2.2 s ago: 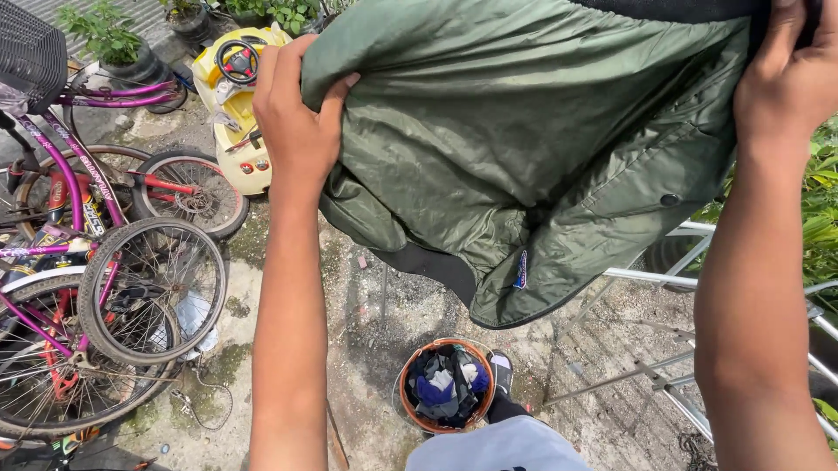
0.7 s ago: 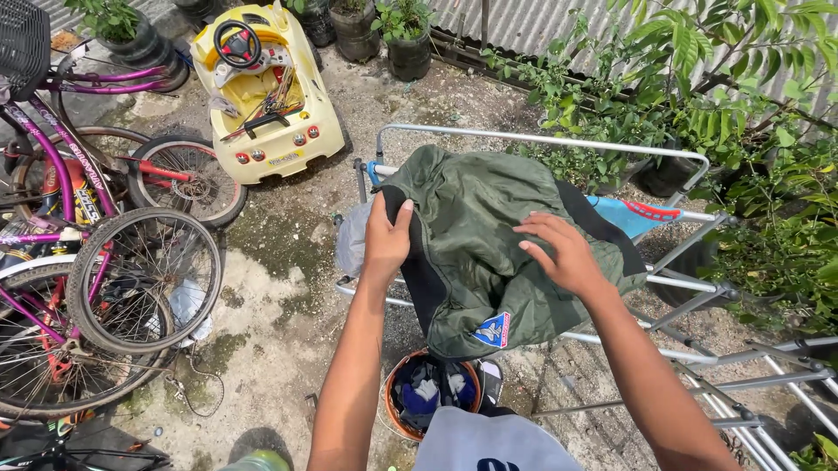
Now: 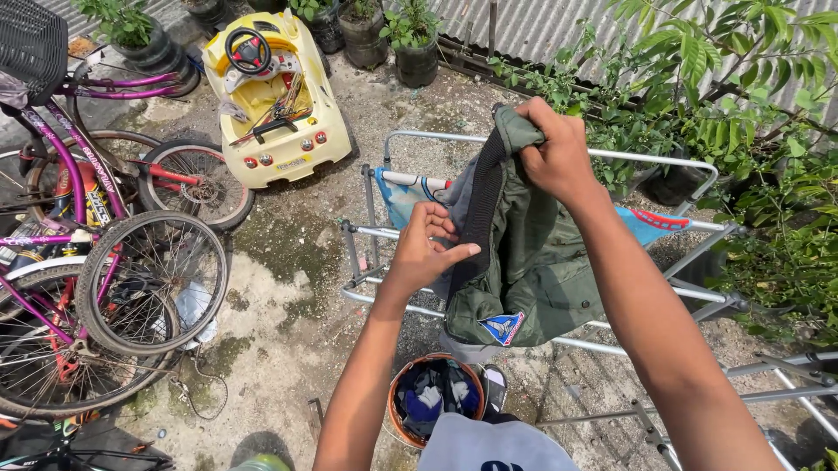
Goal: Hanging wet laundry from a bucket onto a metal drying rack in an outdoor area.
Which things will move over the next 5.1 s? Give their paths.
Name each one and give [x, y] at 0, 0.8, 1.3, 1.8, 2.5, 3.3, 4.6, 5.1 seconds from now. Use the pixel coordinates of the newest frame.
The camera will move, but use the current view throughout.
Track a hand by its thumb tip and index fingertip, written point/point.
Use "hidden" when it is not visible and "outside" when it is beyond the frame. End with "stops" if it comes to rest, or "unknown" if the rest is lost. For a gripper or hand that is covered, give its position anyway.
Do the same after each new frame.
olive green jacket: [530, 249] [512, 144] [577, 107] [580, 116] [519, 229] [494, 280] [487, 295] [485, 287]
left hand: [475, 249]/[444, 217] [304, 87]/[313, 81] outside outside [360, 120]/[370, 110] [403, 281]/[391, 225] [417, 267]/[398, 278] [389, 252]/[392, 243]

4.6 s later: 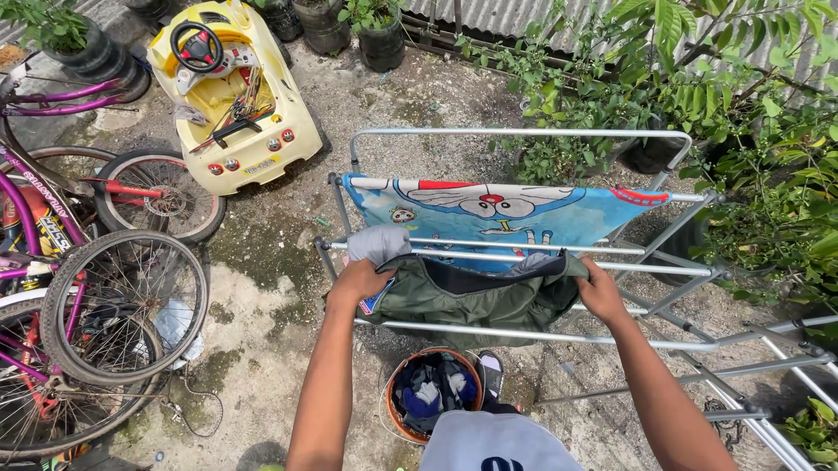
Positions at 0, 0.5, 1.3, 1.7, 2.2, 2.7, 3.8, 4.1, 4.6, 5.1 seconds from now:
olive green jacket: [474, 296] [472, 288] [474, 290] [475, 284] [475, 235] [471, 252] [455, 283] [455, 287] [466, 282] [463, 278]
left hand: [398, 275]/[380, 286] [369, 259]/[371, 248] [394, 268]/[384, 275] [369, 268]/[376, 266] [332, 148]/[321, 145] [400, 208]/[394, 191] [388, 278]/[362, 245] [387, 265]/[363, 252] [392, 261]/[369, 246] [393, 259]/[367, 239]
right hand: [574, 271]/[571, 275] [571, 268]/[566, 270] [573, 253]/[566, 251] [585, 253]/[574, 246] [614, 179]/[618, 166] [562, 208]/[569, 188] [554, 273]/[554, 253] [560, 265]/[562, 257] [577, 254]/[580, 252] [576, 261]/[572, 246]

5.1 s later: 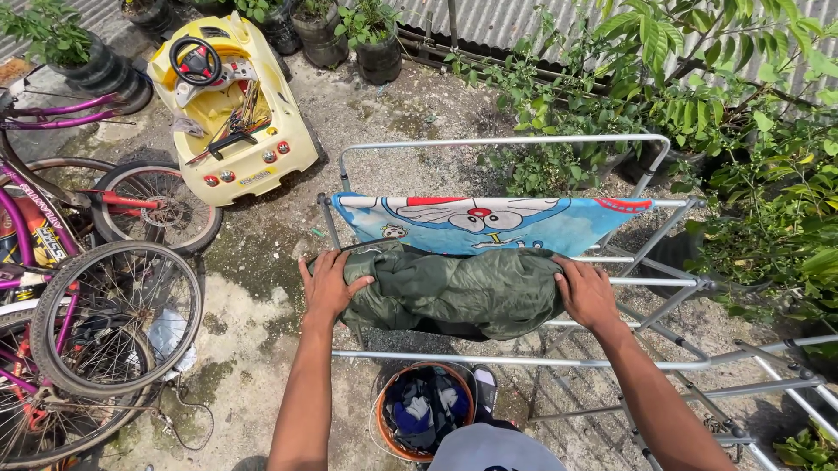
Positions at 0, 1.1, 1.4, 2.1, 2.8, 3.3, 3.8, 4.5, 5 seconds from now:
olive green jacket: [452, 290] [448, 289] [441, 287] [454, 268] stops
grey camouflage shorts: [424, 406] [424, 406] [424, 406] [424, 406] [424, 406] [424, 406] [428, 406] [428, 443] [425, 453]
left hand: [372, 273]/[348, 253] [337, 297]/[322, 276] [331, 308]/[311, 286] [318, 419]/[307, 404] [389, 466]/[385, 456] [411, 454]/[403, 434] [430, 441]/[426, 430] [413, 464]/[404, 442] outside/[386, 457]
right hand: [557, 276]/[554, 260] [561, 300]/[577, 275] [561, 311]/[578, 286] [507, 415]/[509, 393] [465, 443]/[467, 421] [452, 428]/[456, 417] [448, 439]/[445, 428] [437, 458]/[447, 438] outside

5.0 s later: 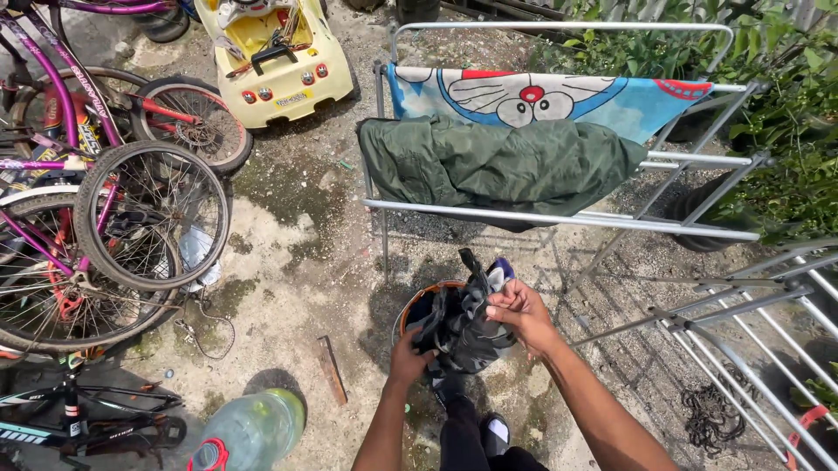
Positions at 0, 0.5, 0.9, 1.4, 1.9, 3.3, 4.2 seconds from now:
grey camouflage shorts: [463, 324] [459, 293] [447, 276] [466, 233] [497, 168] [512, 64] outside
left hand: [438, 350]/[424, 327] [420, 296]/[412, 275] [436, 237]/[421, 165] [491, 116]/[489, 125] [496, 56]/[496, 61] [368, 43]/[359, 33] outside
right hand: [490, 315]/[505, 302] [501, 235]/[527, 213] [499, 202]/[519, 164] [549, 118]/[575, 72] [507, 232]/[506, 192] outside outside

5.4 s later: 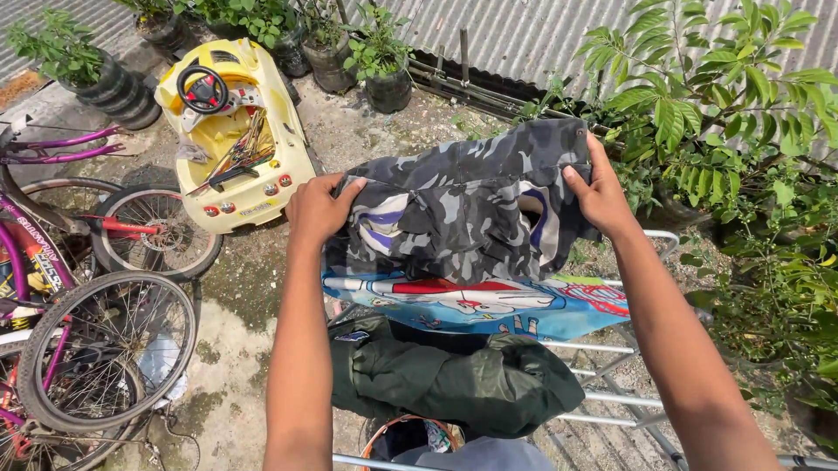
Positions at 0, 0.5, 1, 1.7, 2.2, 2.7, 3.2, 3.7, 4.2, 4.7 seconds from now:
grey camouflage shorts: [458, 209] [451, 234] [444, 232] [444, 245] [450, 215] [447, 240] stops
left hand: [354, 182]/[346, 199] [358, 194]/[356, 198] [350, 207]/[348, 202] [344, 183]/[343, 171] [355, 175]/[344, 168] [350, 227]/[349, 221] [342, 222]/[337, 224] [328, 228]/[323, 221] [335, 236]/[342, 220] [345, 243]/[339, 219]
right hand: [567, 164]/[578, 122] [519, 200]/[523, 190] [521, 232]/[520, 225] [520, 227]/[511, 224] [537, 175]/[554, 145] [520, 221]/[517, 213] [515, 234]/[514, 216] [542, 236]/[538, 216] [548, 229]/[548, 226] [543, 232]/[541, 222]

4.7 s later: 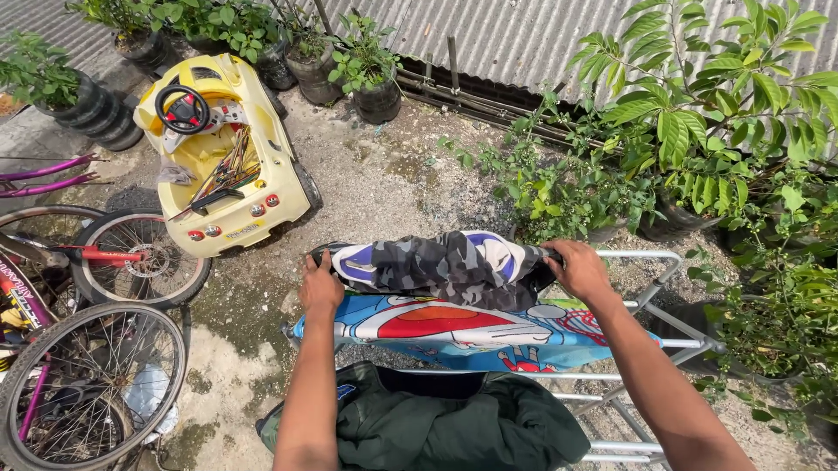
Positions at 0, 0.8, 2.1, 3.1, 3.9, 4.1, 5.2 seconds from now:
left hand: [333, 276]/[326, 250] [331, 293]/[316, 272] outside outside outside outside outside
right hand: [546, 261]/[543, 249] [547, 281]/[551, 251] outside outside outside outside outside

